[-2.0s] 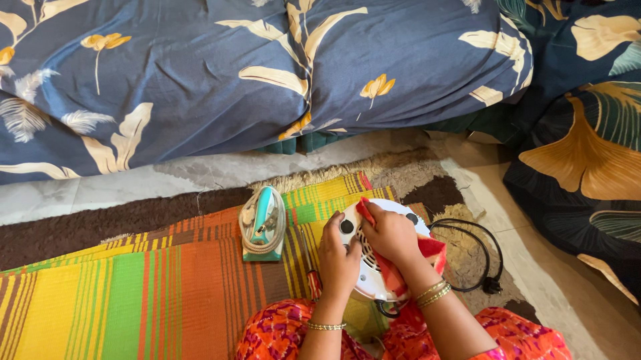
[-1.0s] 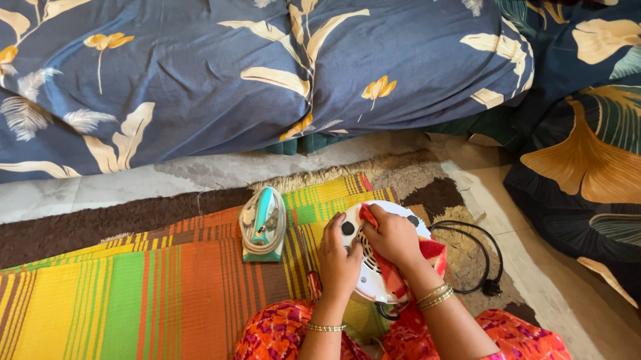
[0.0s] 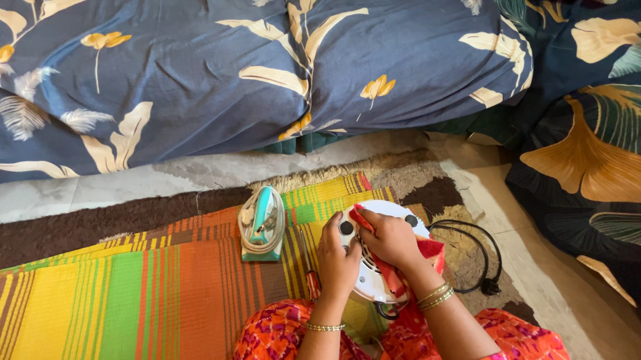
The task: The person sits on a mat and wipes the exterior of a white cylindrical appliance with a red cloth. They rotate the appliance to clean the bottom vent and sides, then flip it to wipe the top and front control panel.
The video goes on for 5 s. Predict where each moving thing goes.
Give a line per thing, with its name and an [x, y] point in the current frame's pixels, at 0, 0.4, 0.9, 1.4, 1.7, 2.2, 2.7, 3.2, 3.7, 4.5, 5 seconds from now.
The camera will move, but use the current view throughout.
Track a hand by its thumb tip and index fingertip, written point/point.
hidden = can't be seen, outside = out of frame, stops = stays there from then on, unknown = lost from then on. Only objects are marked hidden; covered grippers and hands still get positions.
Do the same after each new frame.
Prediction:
left hand: [355, 237]/[339, 213] [319, 217]/[300, 204] [331, 222]/[302, 202] [344, 244]/[340, 208] [348, 245]/[344, 211] [347, 246]/[346, 212] [346, 242]/[346, 214] [347, 240]/[346, 214] [346, 231]/[340, 213] stops
right hand: [361, 229]/[359, 213] [373, 213]/[370, 210] [366, 220]/[369, 215] [367, 221]/[370, 211] [367, 222]/[369, 211] [367, 220]/[373, 216] [367, 225]/[367, 212] [365, 229]/[363, 216] [367, 230]/[370, 224] [366, 229]/[365, 215] [366, 225]/[366, 212]

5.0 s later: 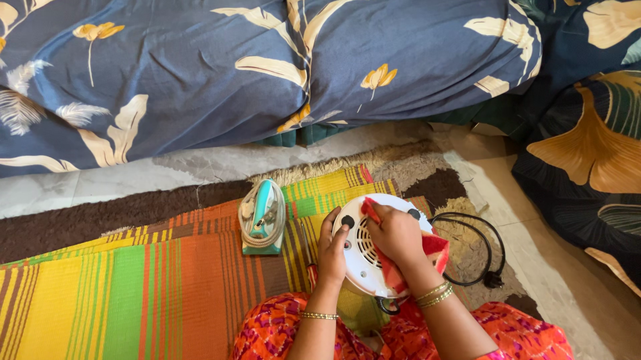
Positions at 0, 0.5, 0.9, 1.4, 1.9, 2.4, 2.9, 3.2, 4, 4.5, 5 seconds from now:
red cloth: [393, 263] [395, 268] [400, 263] [401, 251] [400, 256] [400, 270] [402, 257] [410, 265] [420, 256] [420, 245] [417, 235]
left hand: [345, 226]/[340, 208] [344, 227]/[340, 209] [345, 226]/[340, 209] [348, 227]/[343, 210] [348, 226]/[343, 209] [346, 227]/[342, 209] [343, 221]/[342, 208] [336, 214]/[340, 202] [352, 230]/[336, 206] [411, 256]/[383, 225] [414, 255]/[387, 224]
right hand: [368, 222]/[368, 208] [365, 228]/[365, 221] [370, 227]/[370, 221] [364, 214]/[361, 207] [367, 217]/[366, 211] [371, 227]/[365, 211] [362, 263]/[363, 254] [361, 275]/[361, 260] [416, 265]/[416, 253] [427, 259]/[423, 249] [410, 253]/[416, 237]

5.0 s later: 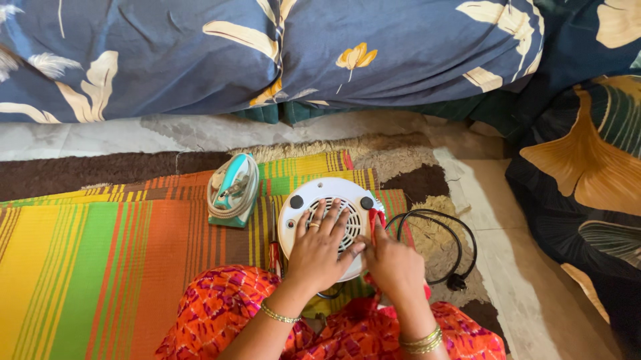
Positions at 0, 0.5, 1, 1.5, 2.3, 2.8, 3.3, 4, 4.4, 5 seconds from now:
red cloth: [377, 225] [376, 229] [376, 264] [372, 266] [376, 251] [382, 216] [379, 218] [363, 250] [357, 242] [353, 251]
left hand: [361, 243]/[344, 209] [360, 240]/[344, 208] [362, 244]/[347, 208] [352, 237]/[351, 203] [349, 243]/[345, 207] [341, 243]/[335, 204] [342, 242]/[334, 207] [339, 251]/[332, 217] [333, 252]/[334, 225] [311, 247]/[298, 210]
right hand: [365, 242]/[377, 227] [363, 241]/[377, 222] [365, 232]/[377, 221] [364, 225]/[374, 218] [353, 222]/[377, 203] [362, 227]/[382, 205] [365, 226]/[376, 212] [341, 207]/[346, 186] [337, 211]/[330, 195] [321, 216]/[316, 192]

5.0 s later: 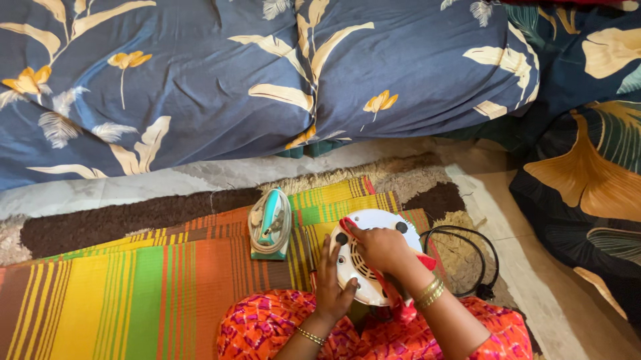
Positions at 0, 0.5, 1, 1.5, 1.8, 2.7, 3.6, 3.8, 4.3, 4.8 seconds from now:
red cloth: [391, 276] [386, 285] [382, 283] [390, 287] [386, 282] [391, 280] [413, 282] [417, 279] [414, 285] [412, 254]
left hand: [356, 277]/[337, 243] [347, 260]/[333, 232] [348, 239]/[342, 214] [350, 240]/[343, 215] [351, 238]/[345, 214] [353, 236]/[340, 213] [398, 248]/[388, 219] stops
right hand: [358, 246]/[349, 224] [357, 254]/[352, 228] [361, 236]/[375, 212] [381, 250]/[393, 222] [363, 236]/[381, 217] [370, 252]/[398, 225] [401, 269]/[411, 240] [401, 269]/[420, 249] [405, 265]/[412, 240] [411, 265]/[413, 243]

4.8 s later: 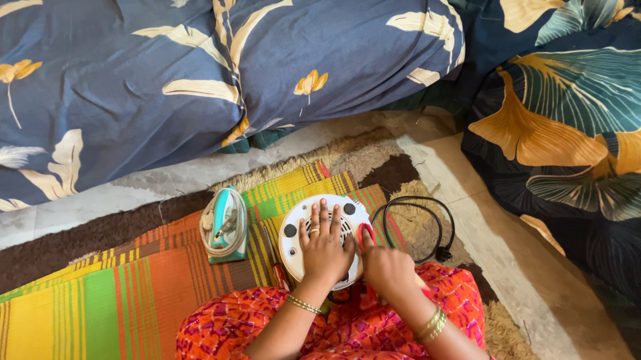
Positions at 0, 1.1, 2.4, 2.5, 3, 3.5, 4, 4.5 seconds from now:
white cylindrical appliance: [325, 243] [324, 241] [326, 247] [325, 247] [329, 254] stops
red cloth: [366, 240] [363, 256] [365, 265] [366, 265] [367, 244] [364, 270] [359, 266] [348, 259]
left hand: [350, 236]/[334, 205] [349, 234]/[330, 207] [353, 238]/[331, 210] [349, 241]/[331, 213] [329, 239]/[305, 210] [338, 242]/[326, 214] [350, 257]/[330, 223] [346, 254]/[313, 228]
right hand: [366, 251]/[366, 228] [359, 221]/[362, 208] [357, 238]/[363, 221] [355, 231]/[363, 214] [361, 258]/[363, 233] [342, 239]/[340, 214] [347, 223]/[346, 219] [317, 232]/[312, 219]

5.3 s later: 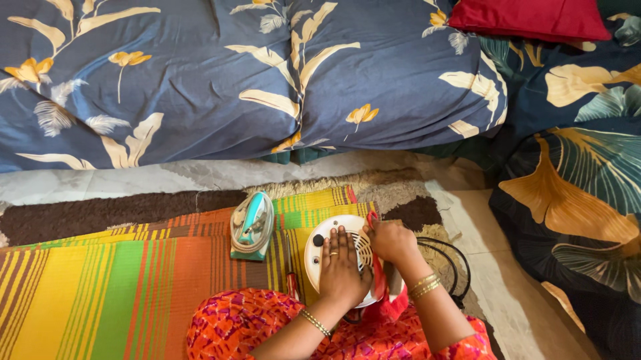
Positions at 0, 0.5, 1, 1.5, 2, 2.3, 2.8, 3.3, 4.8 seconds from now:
red cloth: [379, 274] [379, 288] [405, 286] [392, 276] [389, 295] [396, 291] [372, 307] [374, 314] hidden
left hand: [366, 267]/[345, 233] [369, 267]/[346, 234] [368, 263]/[346, 232] [380, 233]/[371, 211] [381, 233]/[374, 214] [384, 238]/[376, 217] [298, 247]/[316, 248] [323, 251]/[335, 252] [318, 243]/[332, 253]
right hand: [365, 227]/[374, 227] [371, 250]/[369, 225] [398, 265]/[400, 263] [390, 252]/[390, 251] [388, 316]/[382, 290] [395, 281]/[398, 260] [378, 264]/[370, 264] [383, 263]/[368, 262] [392, 242]/[371, 252]

